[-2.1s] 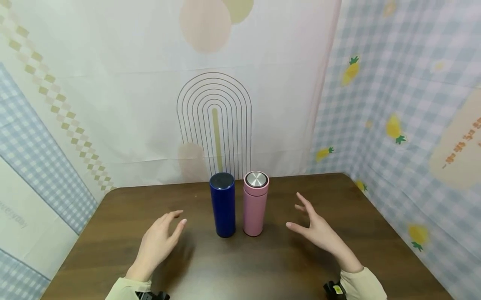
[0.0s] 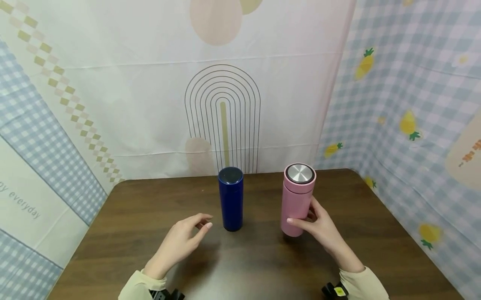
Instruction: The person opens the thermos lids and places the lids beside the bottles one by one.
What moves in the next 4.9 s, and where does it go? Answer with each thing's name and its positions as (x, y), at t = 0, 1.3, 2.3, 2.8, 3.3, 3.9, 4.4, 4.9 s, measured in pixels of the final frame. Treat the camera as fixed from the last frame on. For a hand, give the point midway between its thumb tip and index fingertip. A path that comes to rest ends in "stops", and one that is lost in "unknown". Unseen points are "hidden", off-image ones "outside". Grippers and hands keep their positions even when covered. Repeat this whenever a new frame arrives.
pink thermos bottle: (295, 212) (286, 225) (275, 237) (273, 243) (272, 241) (268, 236) (270, 239) (269, 240)
pink thermos lid with silver top: (299, 178) (277, 194) (246, 227) (242, 238) (241, 235) (236, 233) (238, 236) (237, 238)
left hand: (215, 222) (217, 222) (238, 228) (249, 240) (248, 236) (242, 231) (245, 239) (244, 239)
right hand: (296, 206) (283, 219) (272, 238) (273, 243) (271, 241) (270, 238) (271, 240) (270, 242)

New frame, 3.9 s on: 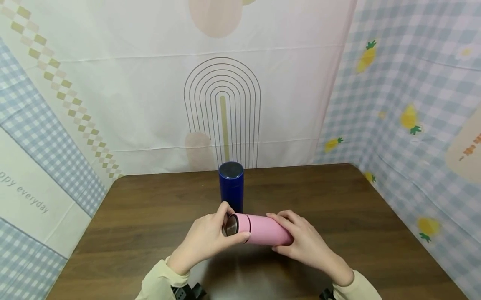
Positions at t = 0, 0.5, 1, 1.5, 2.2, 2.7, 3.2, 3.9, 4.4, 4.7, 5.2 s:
pink thermos lid with silver top: (238, 227) (239, 230) (238, 232) (236, 234) (237, 232) (237, 235) (239, 235) (238, 237) (238, 232) stops
left hand: (243, 225) (247, 233) (245, 233) (235, 230) (243, 240) (243, 232) (246, 234) (243, 235) (243, 233) (240, 232) (239, 231)

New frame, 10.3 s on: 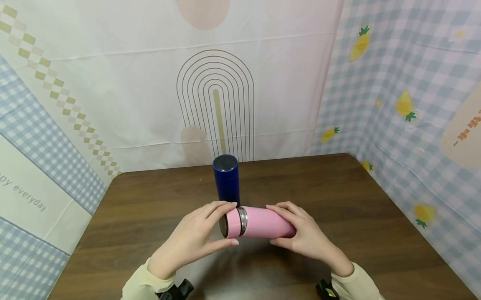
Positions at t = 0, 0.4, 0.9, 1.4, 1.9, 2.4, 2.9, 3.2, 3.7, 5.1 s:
pink thermos lid with silver top: (231, 223) (229, 222) (228, 221) (219, 219) (208, 207) (191, 199) (177, 198) (174, 205) (173, 208) (163, 210)
left hand: (239, 224) (237, 222) (236, 221) (226, 214) (216, 205) (199, 197) (185, 195) (181, 203) (179, 206) (169, 207)
right hand: (270, 225) (269, 225) (269, 225) (270, 222) (270, 221) (272, 222) (276, 221) (277, 222) (276, 221) (276, 217)

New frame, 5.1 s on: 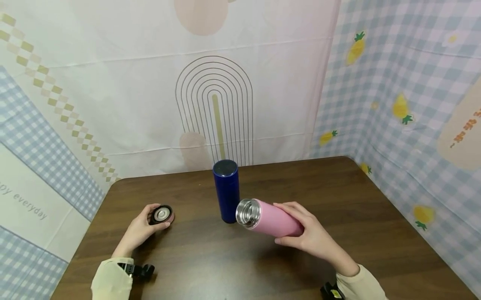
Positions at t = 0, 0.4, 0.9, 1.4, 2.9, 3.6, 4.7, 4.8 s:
pink thermos bottle: (275, 221) (292, 188) (313, 174) (314, 178) (322, 178) stops
left hand: (167, 213) (167, 213) (167, 212) (167, 213) (167, 212) (167, 210) (189, 201) (191, 201)
right hand: (276, 221) (292, 185) (314, 170) (316, 175) (323, 177) (329, 180) (270, 193) (259, 195)

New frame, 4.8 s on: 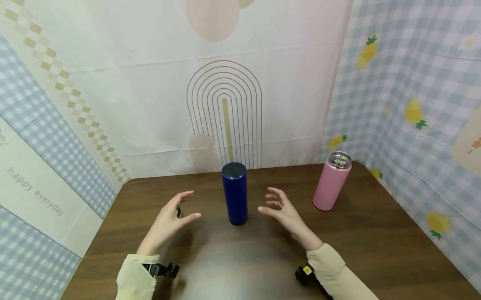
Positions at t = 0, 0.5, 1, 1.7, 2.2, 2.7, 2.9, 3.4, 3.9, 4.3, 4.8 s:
blue thermos bottle: (235, 195) (235, 195) (235, 195) (238, 194) (252, 179) (259, 181) (260, 193) (260, 200) (257, 207) (255, 210) (253, 213)
left hand: (199, 202) (203, 203) (205, 204) (207, 204) (208, 206) (210, 209) (210, 210) (213, 204) (242, 207) stops
right hand: (266, 197) (243, 199) (237, 203) (238, 201) (251, 188) (267, 191) (272, 197) (274, 203) (271, 209) (269, 212) (267, 216)

